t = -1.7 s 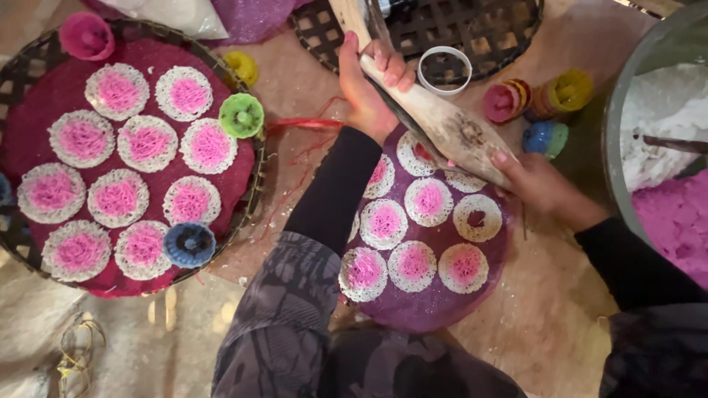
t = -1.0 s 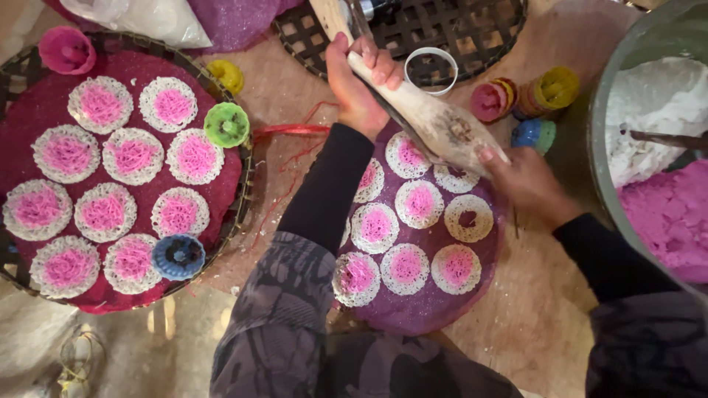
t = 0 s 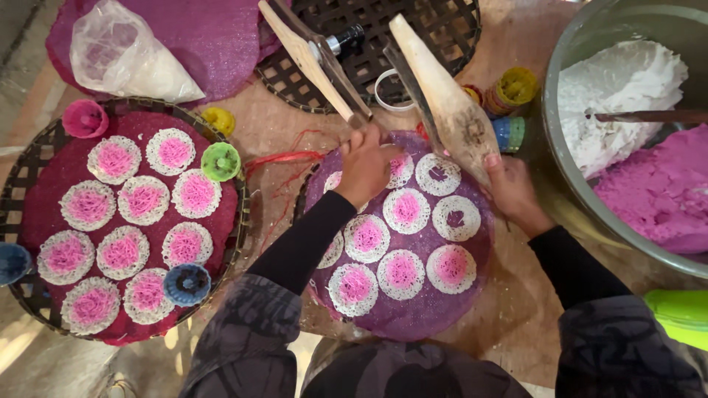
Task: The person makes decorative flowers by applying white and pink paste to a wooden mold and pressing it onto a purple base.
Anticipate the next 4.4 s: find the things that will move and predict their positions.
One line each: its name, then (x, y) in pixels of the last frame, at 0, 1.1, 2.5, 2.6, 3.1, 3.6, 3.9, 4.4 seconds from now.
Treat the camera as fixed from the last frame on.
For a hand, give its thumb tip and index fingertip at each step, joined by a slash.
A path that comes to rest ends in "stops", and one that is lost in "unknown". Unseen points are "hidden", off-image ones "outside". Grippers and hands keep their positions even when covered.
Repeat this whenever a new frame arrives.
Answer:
wooden press plunger with white piston: (459, 119) (266, 238) (293, 265) (296, 259) (477, 215) (660, 337) (689, 265) (446, 206)
wooden press mold with hollow barrel: (426, 116) hidden (348, 229) (353, 231) (406, 244) (380, 295) (425, 304) (341, 247)
left hand: (392, 164)/(400, 158) (269, 229)/(283, 220) (327, 262)/(315, 236) (339, 251)/(331, 226) (429, 259)/(425, 244) (404, 323)/(417, 287) (452, 333)/(459, 279) (358, 219)/(360, 190)
right hand: (489, 155)/(485, 180) (413, 157)/(407, 150) (391, 198)/(376, 166) (391, 248)/(383, 213) (436, 183)/(454, 134) (654, 271)/(688, 247) outside (480, 267)/(472, 249)

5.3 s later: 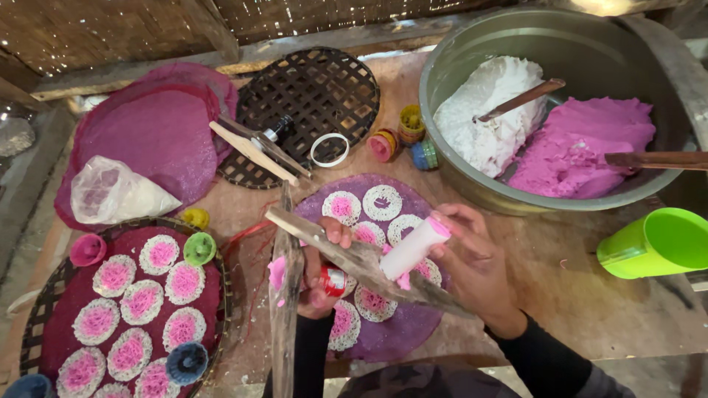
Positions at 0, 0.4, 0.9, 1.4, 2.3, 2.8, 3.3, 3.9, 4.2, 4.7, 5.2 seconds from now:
wooden press plunger with white piston: (378, 265) (377, 256) (389, 280) (272, 223) (275, 237) (275, 231) (299, 213) (338, 175) (305, 176) (298, 187) (357, 231)
wooden press mold with hollow barrel: (285, 285) (290, 278) (264, 292) (262, 321) (308, 309) (301, 296) (328, 279) (400, 201) (378, 202) (364, 208) (288, 235)
brown wooden spatula for pink paste: (658, 160) (658, 160) (658, 160) (658, 160) (628, 98) (616, 115) (644, 165) (595, 213) (541, 313) (455, 290) (625, 184)
scoop of pink paste: hidden hidden hidden hidden hidden hidden (512, 180) (430, 203) (400, 212) (376, 204) (280, 223)
left hand: (324, 305)/(309, 285) (331, 288)/(315, 270) (306, 288)/(302, 269) (250, 283)/(224, 241) (257, 288)/(234, 246) (262, 290)/(242, 245) (304, 282)/(292, 231) (422, 212)/(398, 174) (384, 197)/(368, 164) (373, 185)/(329, 183) (291, 172)/(278, 166)
right hand: (433, 253)/(434, 222) (439, 264)/(435, 248) (455, 256)/(455, 246) (575, 158)/(599, 141) (580, 134)/(590, 138) (569, 162)/(575, 163) (561, 180)/(561, 176) (499, 210)/(505, 197) (477, 259)/(470, 235) (452, 271)/(448, 260) (596, 169)/(603, 162)

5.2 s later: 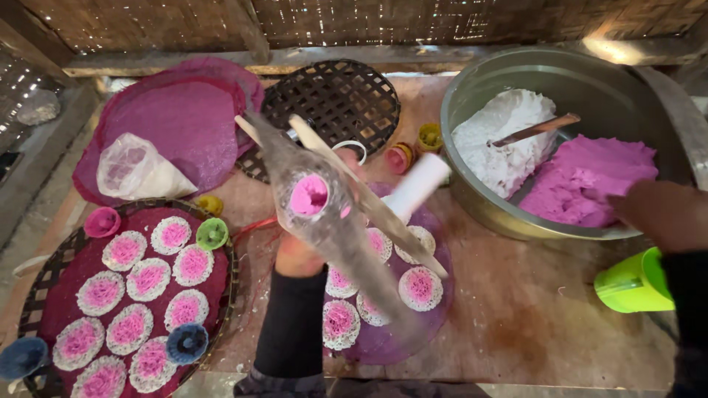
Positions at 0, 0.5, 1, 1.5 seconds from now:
wooden press plunger with white piston: (379, 212) (424, 278) (517, 235) (487, 230)
wooden press mold with hollow barrel: (315, 208) (325, 239) (360, 241) (373, 253)
scoop of pink paste: (309, 196) (326, 224) (365, 242) hidden
left hand: (327, 148)/(313, 144) (374, 189)/(354, 173) (376, 237)/(366, 214) (416, 268)/(401, 237)
right hand: (603, 190)/(609, 185) (525, 230)/(494, 229) (510, 259)/(476, 251) (474, 280)/(500, 219)

